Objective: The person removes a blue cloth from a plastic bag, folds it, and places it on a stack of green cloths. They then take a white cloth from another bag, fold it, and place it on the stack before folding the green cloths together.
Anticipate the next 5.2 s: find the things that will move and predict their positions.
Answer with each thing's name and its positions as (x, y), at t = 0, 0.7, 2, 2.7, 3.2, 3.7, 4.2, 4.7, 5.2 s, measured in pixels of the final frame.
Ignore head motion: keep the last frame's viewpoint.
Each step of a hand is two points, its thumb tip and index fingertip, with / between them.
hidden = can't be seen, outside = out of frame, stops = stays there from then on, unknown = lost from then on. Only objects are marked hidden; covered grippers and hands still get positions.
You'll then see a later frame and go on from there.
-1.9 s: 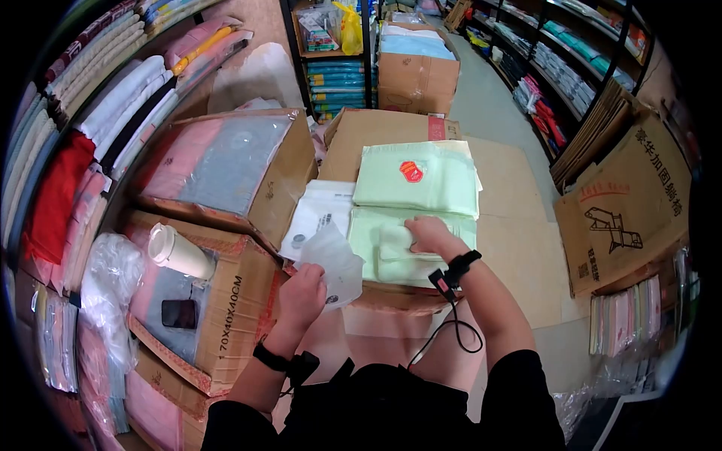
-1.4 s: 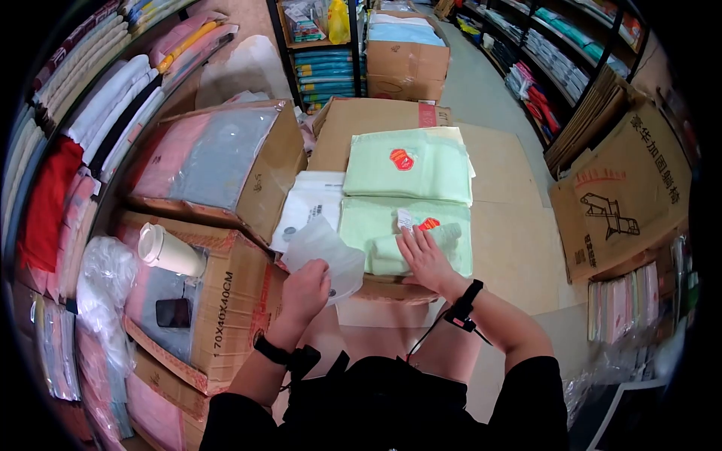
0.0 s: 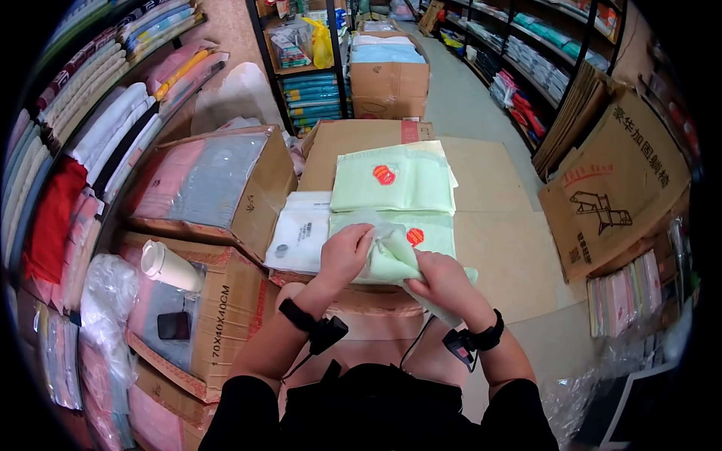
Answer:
light green towel with red label: (408, 265) (410, 263) (401, 258) (389, 255) (375, 254) (368, 254) (358, 261) (369, 271) (355, 278)
frosted plastic bag: (377, 235) (343, 233) (352, 232) (338, 242) (337, 232) (349, 232) (332, 247) (337, 255) (319, 252)
left hand: (370, 233)/(372, 226) (385, 275)/(385, 266) (380, 294)/(377, 295) (374, 257)/(366, 245) (361, 253)/(353, 244) (363, 259)/(359, 257) (360, 278)/(356, 278) (350, 291)/(345, 291) (343, 259)/(335, 254)
right hand: (410, 280)/(412, 253) (405, 280)/(409, 237) (397, 273)/(415, 231) (414, 255)/(425, 222) (396, 273)/(392, 248) (390, 278)/(382, 259) (383, 296)/(369, 272) (388, 281)/(381, 284) (370, 295)/(372, 274)

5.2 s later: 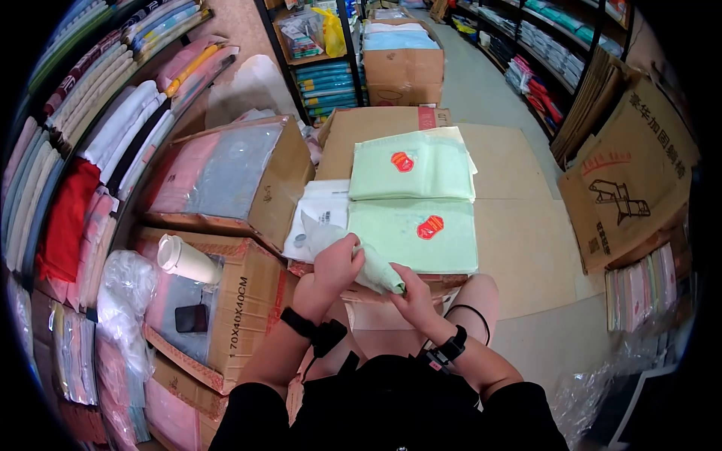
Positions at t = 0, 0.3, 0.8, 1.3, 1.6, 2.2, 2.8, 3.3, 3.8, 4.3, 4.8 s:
light green towel with red label: (375, 267) (374, 247) (401, 244) (404, 246) (403, 248) (400, 249) (392, 248) (389, 238) (412, 241) (405, 252) (393, 256)
frosted plastic bag: (337, 241) (355, 219) (387, 216) (393, 224) (393, 228) (387, 231) (385, 239) (385, 230) (411, 236) (405, 251) (393, 257)
left hand: (362, 248)/(354, 242) (387, 260)/(384, 260) (394, 271)/(386, 257) (386, 267)/(380, 259) (388, 270)/(383, 270) (404, 257)/(396, 251) (439, 291)/(433, 283) (406, 260)/(397, 258) (404, 286)/(387, 278) (415, 302)/(407, 303) (381, 265)/(396, 264)
right hand: (390, 285)/(392, 263) (396, 281)/(393, 257) (418, 257)/(419, 244) (432, 254)/(427, 244) (425, 258)/(424, 245) (406, 273)/(416, 247) (399, 276)/(409, 248) (402, 282)/(405, 254) (437, 252)/(436, 239) (431, 253)/(430, 241) (428, 251)/(410, 243)

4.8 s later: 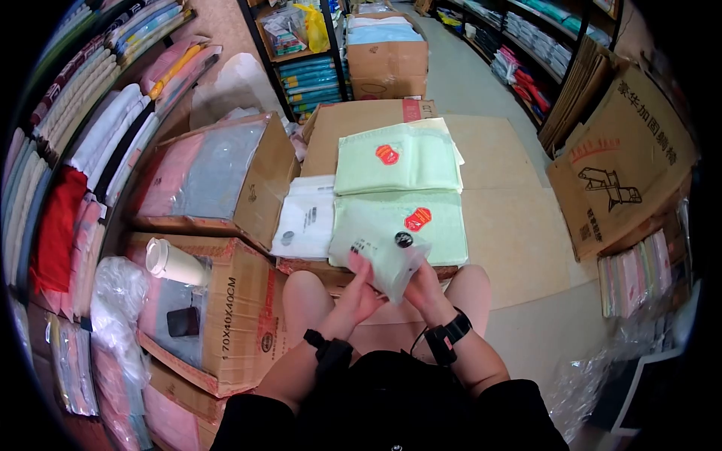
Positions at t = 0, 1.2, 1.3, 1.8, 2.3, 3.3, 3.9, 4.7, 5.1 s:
light green towel with red label: (380, 250) (380, 236) (379, 235) (376, 232) (381, 237) (377, 241) stops
frosted plastic bag: (380, 251) (380, 241) (379, 239) (377, 236) (381, 241) (376, 246) stops
left hand: (368, 259)/(384, 258) (367, 280)/(368, 281) (369, 278)/(371, 279) (361, 266)/(365, 257) (362, 277)/(367, 279) (394, 286)/(400, 289) (393, 288)/(396, 292) (381, 288)/(382, 291) (384, 289)/(387, 292)
right hand: (415, 244)/(397, 237) (418, 266)/(424, 274) (415, 264)/(419, 271) (407, 260)/(400, 266) (411, 272)/(407, 278) (406, 284)/(402, 289) (399, 291)/(402, 296) stops

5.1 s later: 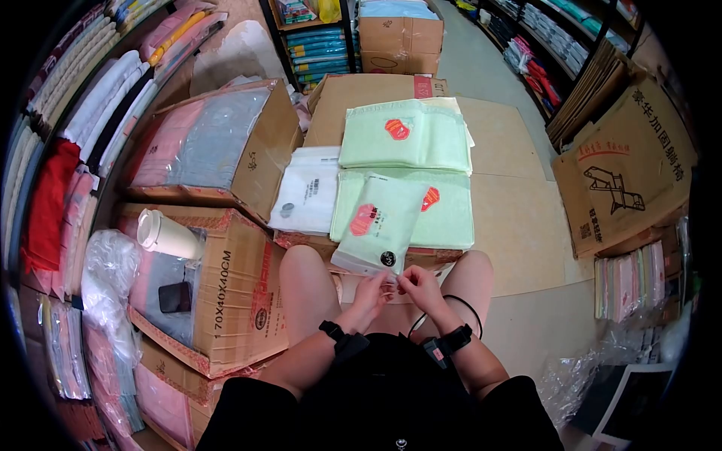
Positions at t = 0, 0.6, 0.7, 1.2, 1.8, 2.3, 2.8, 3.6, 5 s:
light green towel with red label: (379, 221) (383, 222) (388, 219) (396, 218) (396, 218) (394, 220) (394, 219) (378, 223) (389, 216)
frosted plastic bag: (378, 225) (382, 226) (388, 224) (397, 221) (397, 222) (396, 224) (396, 223) (377, 227) (389, 219)
left hand: (387, 269)/(389, 273) (360, 262)/(363, 265) (359, 259)/(362, 263) (381, 268)/(382, 273) (382, 271)/(384, 276) (382, 273)/(383, 280) (373, 269)/(374, 275) (377, 266)/(377, 269) (376, 268)/(356, 252)
right hand: (399, 275)/(401, 279) (413, 268)/(414, 273) (423, 258)/(424, 264) (394, 269)/(393, 274) (390, 268)/(389, 272) (405, 262)/(405, 266) (440, 245)/(437, 250) (405, 269)/(404, 279) (433, 235)/(434, 242)

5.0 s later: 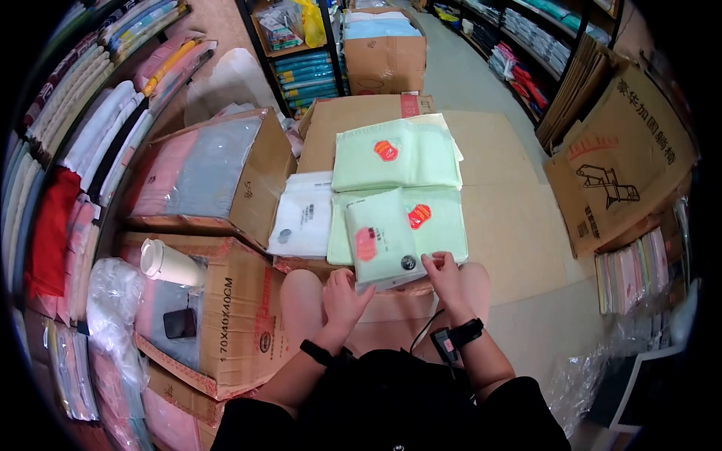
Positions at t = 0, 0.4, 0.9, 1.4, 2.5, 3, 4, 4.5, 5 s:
light green towel with red label: (382, 236) (377, 232) (384, 267) (388, 282) (222, 106) stops
frosted plastic bag: (384, 239) (377, 235) (382, 267) (386, 282) (222, 106) stops
light green towel with red label: (423, 225) (423, 225) (423, 225) (423, 225) (423, 225) (392, 222) (398, 232) (409, 227) (421, 224)
left hand: (373, 287)/(353, 273) (370, 268)/(367, 239) (344, 272)/(350, 265) (352, 272)/(355, 263) (337, 253)/(327, 252) (352, 238)/(343, 225) (341, 240)/(333, 237) (381, 234)/(375, 224) (402, 263)/(413, 236)
right hand: (426, 251)/(429, 257) (406, 261)/(401, 272) (423, 245)/(418, 244) (430, 252)/(424, 252) (436, 266)/(431, 270) (391, 264)/(397, 248) (454, 240)/(455, 235) (454, 243)/(456, 239) (447, 249)/(453, 237)

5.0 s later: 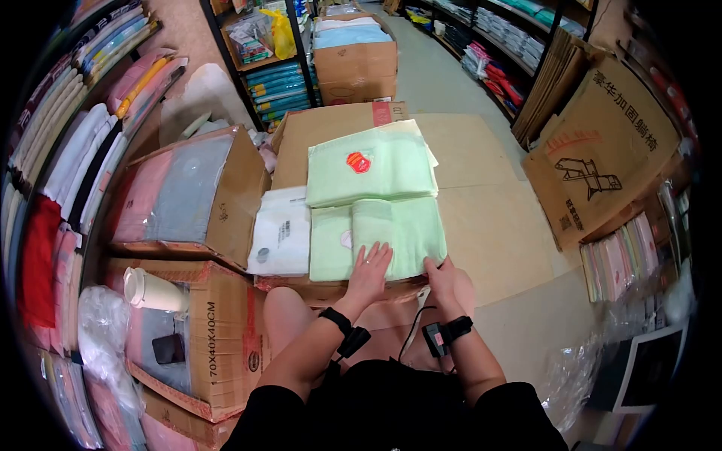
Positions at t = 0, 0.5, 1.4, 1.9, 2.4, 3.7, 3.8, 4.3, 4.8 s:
light green towel with red label: (397, 237) (380, 234) (373, 238) (376, 237) (376, 244) (433, 224) (420, 226) (385, 240) (381, 240)
left hand: (382, 275)/(390, 248) (385, 274)/(387, 252) (365, 276)/(377, 254) (373, 280)/(376, 257) (360, 264)/(359, 265) (385, 240)/(379, 210) (379, 237)/(373, 213) (360, 246)/(351, 240) (282, 264)/(278, 255)
right hand: (426, 257)/(432, 245) (395, 267)/(386, 247) (399, 265)/(391, 249) (374, 220)/(391, 211) (380, 217)/(388, 210) (464, 237)/(493, 208) (448, 239)/(475, 212) (368, 274)/(361, 241) (377, 274)/(371, 240)

